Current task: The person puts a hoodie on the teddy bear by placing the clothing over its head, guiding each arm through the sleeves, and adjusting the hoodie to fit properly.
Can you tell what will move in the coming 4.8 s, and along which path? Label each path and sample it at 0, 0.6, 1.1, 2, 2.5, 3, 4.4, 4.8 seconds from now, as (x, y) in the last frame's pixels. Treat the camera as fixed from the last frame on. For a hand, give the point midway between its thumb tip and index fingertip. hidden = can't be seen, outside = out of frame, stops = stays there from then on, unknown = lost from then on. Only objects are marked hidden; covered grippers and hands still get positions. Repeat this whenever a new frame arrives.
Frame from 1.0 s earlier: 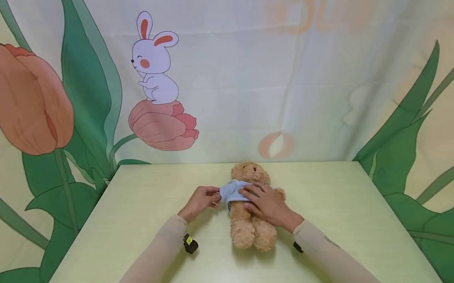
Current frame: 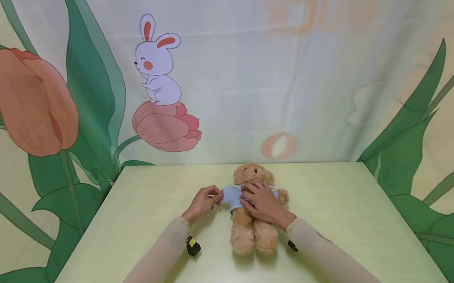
light blue toy hoodie: (241, 197) (242, 196) (243, 196) (246, 193) (253, 194) stops
left hand: (219, 191) (222, 187) (220, 188) (224, 182) (224, 190) (221, 191) (219, 190) (232, 190)
right hand: (234, 193) (233, 191) (237, 194) (244, 185) (268, 189) (268, 188) (269, 187) (265, 184)

